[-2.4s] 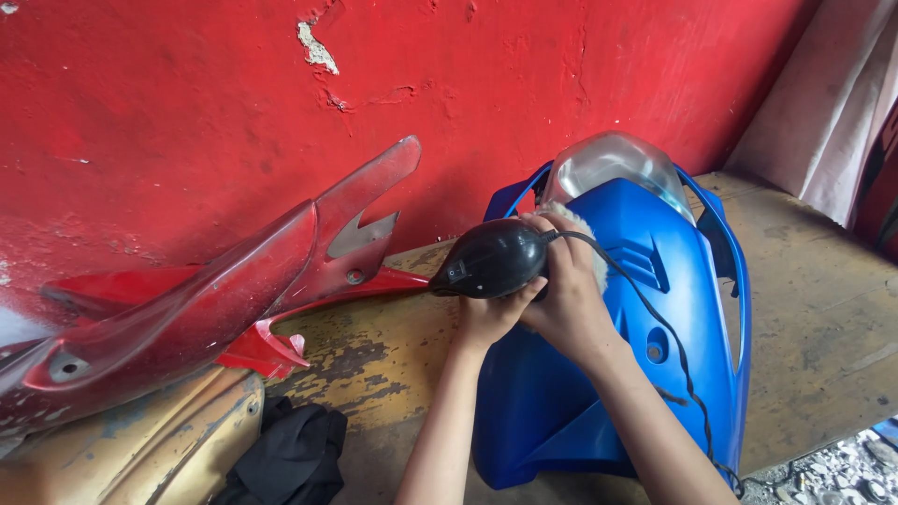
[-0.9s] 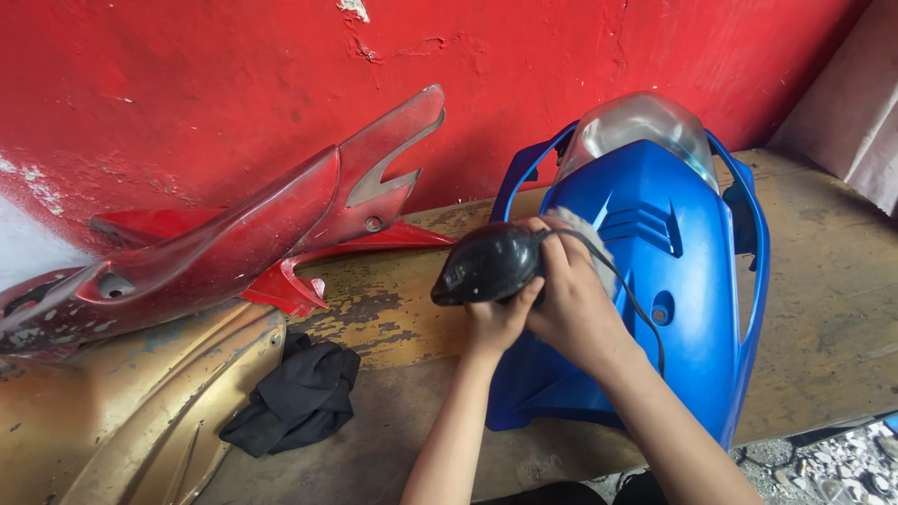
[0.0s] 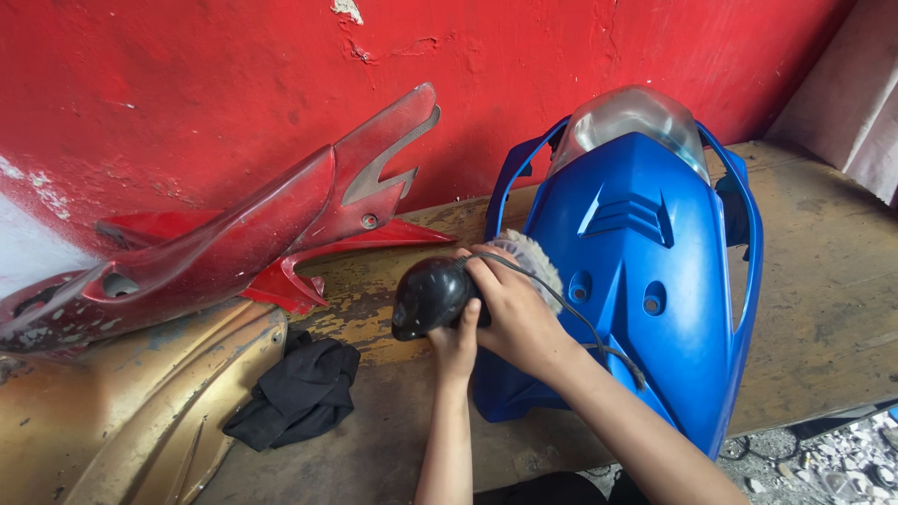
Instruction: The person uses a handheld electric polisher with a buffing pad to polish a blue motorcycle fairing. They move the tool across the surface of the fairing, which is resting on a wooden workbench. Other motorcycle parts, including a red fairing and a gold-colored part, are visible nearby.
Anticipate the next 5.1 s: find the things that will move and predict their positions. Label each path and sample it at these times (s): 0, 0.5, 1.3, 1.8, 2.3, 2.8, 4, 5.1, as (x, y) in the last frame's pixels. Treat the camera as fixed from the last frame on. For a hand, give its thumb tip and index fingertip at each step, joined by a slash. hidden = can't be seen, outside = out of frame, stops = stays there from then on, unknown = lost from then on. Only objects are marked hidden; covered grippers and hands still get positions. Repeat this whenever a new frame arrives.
black electric polisher with buffing pad: (460, 292) (553, 271) (672, 291) (699, 309) (735, 323) (814, 282) (815, 294) (744, 302)
blue motorcycle fairing with headlight: (624, 255) (624, 255) (624, 255) (624, 255) (624, 255) (605, 256) (625, 264) (672, 257)
left hand: (477, 303)/(453, 275) (601, 292)/(547, 239) (709, 323)/(695, 256) (735, 340)/(732, 276) (770, 369)/(761, 289) (524, 385)/(581, 396) (497, 316)/(526, 302) (754, 410)/(690, 297)
right hand: (466, 315)/(461, 255) (551, 305)/(581, 231) (642, 322)/(673, 271) (665, 335)/(705, 288) (692, 340)/(783, 295) (781, 296)/(880, 281) (783, 302)/(886, 296) (691, 328)/(824, 277)

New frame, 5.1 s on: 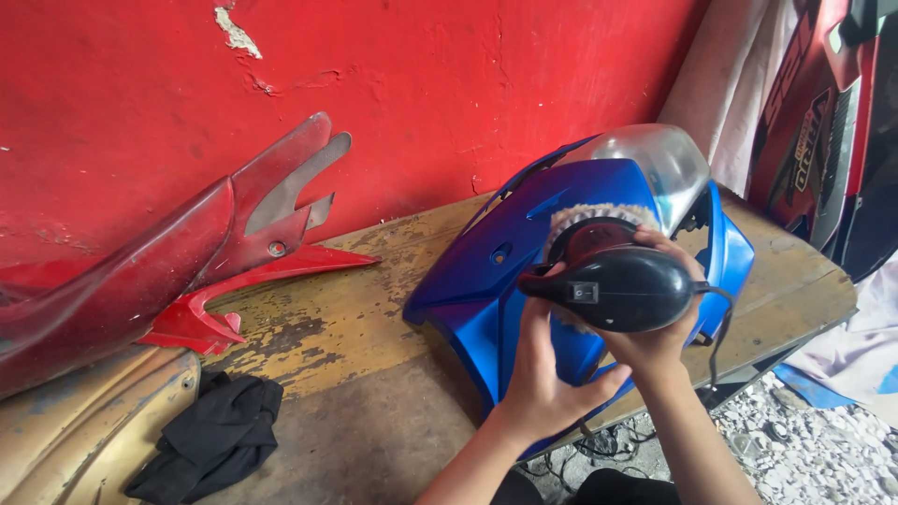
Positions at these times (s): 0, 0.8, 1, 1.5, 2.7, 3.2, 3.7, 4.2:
black electric polisher with buffing pad: (612, 276) (552, 219) (549, 218) (514, 228) (459, 232) (433, 237) (410, 240) (386, 241)
left hand: (624, 369)/(567, 275) (591, 253)/(555, 186) (577, 254)/(542, 192) (546, 263)/(509, 204) (493, 260)/(473, 216) (467, 257)/(454, 223) (442, 259)/(431, 228) (411, 254)/(400, 228)
right hand: (575, 306)/(665, 247) (539, 246)/(592, 185) (532, 246)/(575, 188) (501, 251)/(539, 191) (463, 250)/(480, 195) (434, 265)/(457, 203) (410, 269)/(429, 209) (388, 265)/(402, 214)

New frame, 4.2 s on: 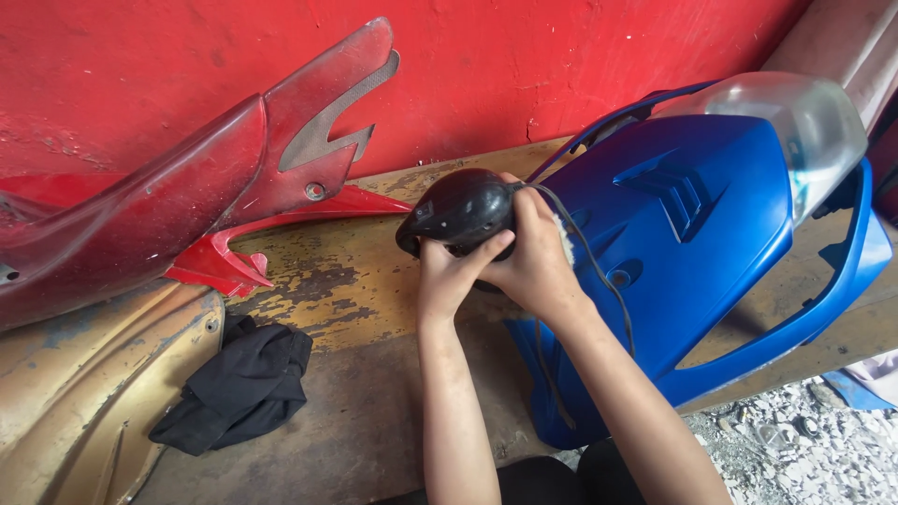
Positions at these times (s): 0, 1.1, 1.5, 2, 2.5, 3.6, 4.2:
black electric polisher with buffing pad: (474, 217) (613, 304) (601, 306) (566, 321) (561, 308) (563, 371) (569, 400)
left hand: (507, 238)/(490, 202) (488, 329)/(492, 319) (504, 308)/(513, 302) (560, 415)/(553, 358) (616, 345)/(543, 265) (615, 398)/(553, 335) (610, 416)/(543, 357)
right hand: (472, 248)/(501, 185) (580, 326)/(656, 276) (570, 314)/(643, 277) (553, 335)/(589, 285) (548, 320)/(582, 274) (555, 387)/(554, 337) (568, 433)/(564, 373)

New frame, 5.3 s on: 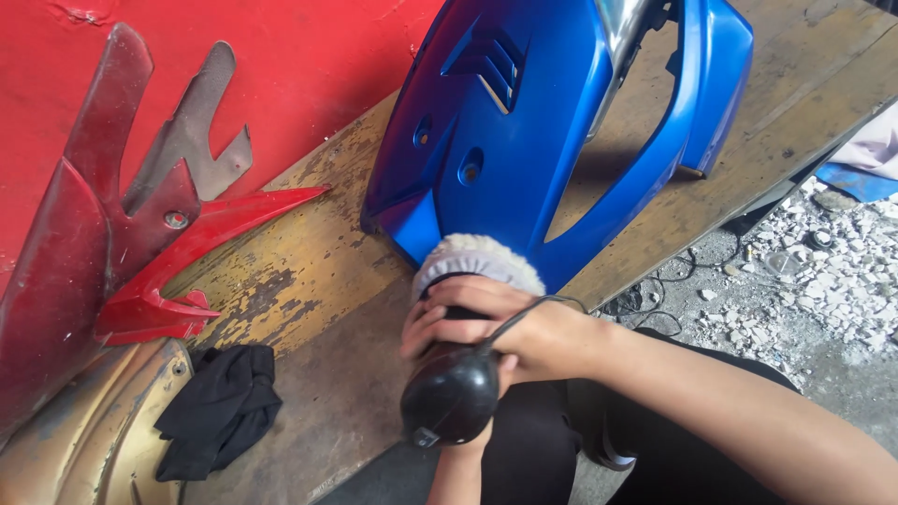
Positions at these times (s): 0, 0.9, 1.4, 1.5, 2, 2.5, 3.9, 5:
black electric polisher with buffing pad: (460, 353) (463, 295) (505, 260) (503, 267) (582, 283) (602, 290) (486, 238) (469, 182)
left hand: (511, 358)/(437, 325) (535, 297)/(449, 251) (560, 267)/(507, 220) (574, 278)/(506, 217) (604, 288)/(594, 248) (628, 301)/(627, 261) (525, 239)/(473, 188) (515, 187)/(447, 123)
right hand: (475, 383)/(429, 335) (467, 309)/(442, 257) (504, 274)/(504, 216) (504, 280)/(506, 225) (603, 262)/(592, 234) (637, 273)/(610, 242) (489, 251)/(499, 197) (473, 224)/(487, 122)

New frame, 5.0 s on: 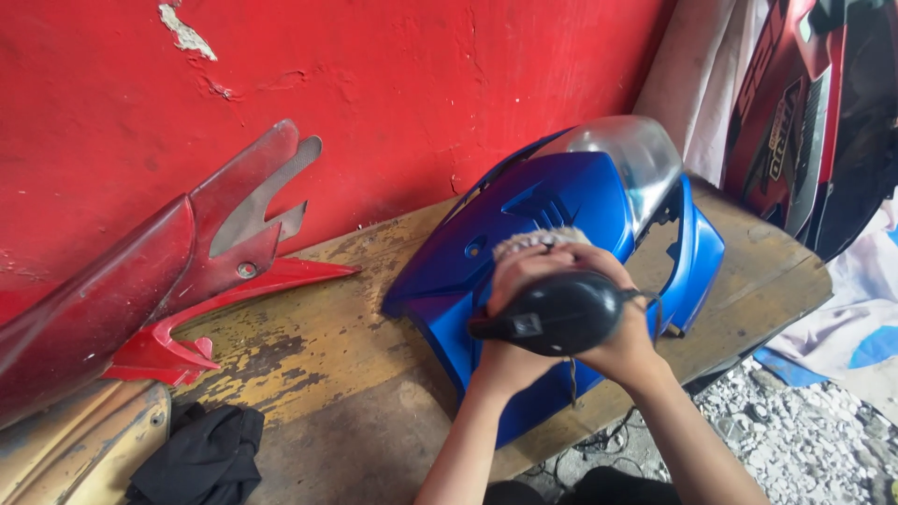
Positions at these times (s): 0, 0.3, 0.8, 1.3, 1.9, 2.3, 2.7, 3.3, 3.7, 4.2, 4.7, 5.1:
black electric polisher with buffing pad: (554, 300) (582, 273) (617, 252) (608, 247) (545, 249) (512, 250) (464, 252) (460, 267) (443, 276) (408, 278) (402, 280) (454, 294)
left hand: (591, 312)/(562, 260) (626, 306)/(600, 243) (663, 290)/(640, 223) (656, 274)/(624, 208) (589, 273)/(554, 214) (553, 276)/(525, 225) (506, 272)/(487, 239) (497, 285)/(480, 259) (481, 294)/(462, 263) (450, 296)/(435, 268) (437, 297)/(422, 271) (495, 318)/(468, 264)
right hand: (540, 332)/(572, 263) (560, 304)/(601, 239) (587, 284)/(640, 221) (588, 274)/(630, 206) (540, 271)/(566, 208) (517, 274)/(531, 209) (476, 273)/(488, 213) (462, 291)/(471, 236) (450, 298)/(460, 242) (416, 304)/(430, 247) (406, 305)/(422, 254) (450, 329)/(475, 256)

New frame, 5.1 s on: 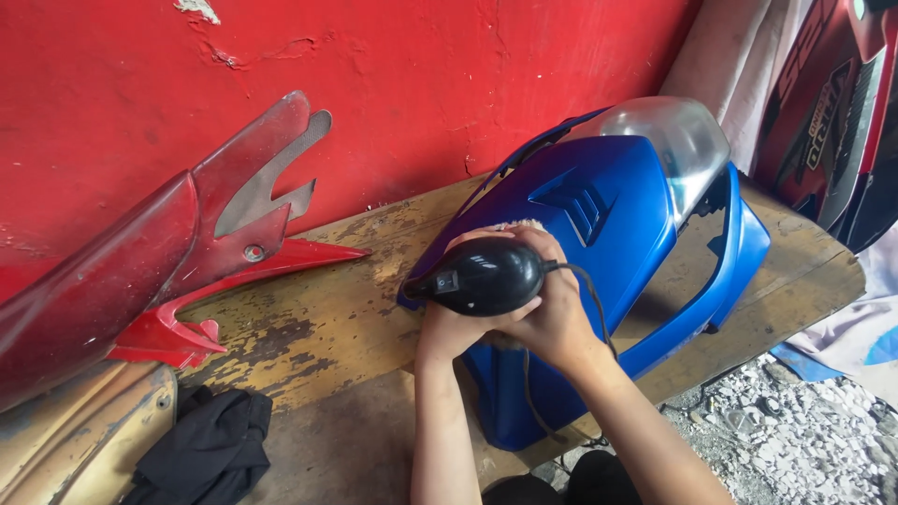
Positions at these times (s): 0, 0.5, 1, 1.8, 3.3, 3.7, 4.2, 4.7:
black electric polisher with buffing pad: (487, 274) (499, 317) (534, 339) (555, 331) (526, 337) (561, 338) (625, 337) (686, 333)
blue motorcycle fairing with headlight: (589, 245) (589, 245) (589, 245) (609, 235) (636, 236) stops
left hand: (533, 302)/(503, 240) (538, 332)/(512, 287) (569, 343)/(555, 304) (477, 337)/(473, 320) (573, 360)/(507, 305) (617, 362)/(552, 308) (661, 358)/(635, 308) (730, 371)/(715, 307)
right hand: (481, 311)/(513, 233) (495, 339)/(509, 285) (527, 355)/(549, 303) (540, 355)/(572, 303) (523, 363)/(532, 304) (553, 365)/(568, 307) (610, 340)/(645, 306) (666, 334)/(721, 302)

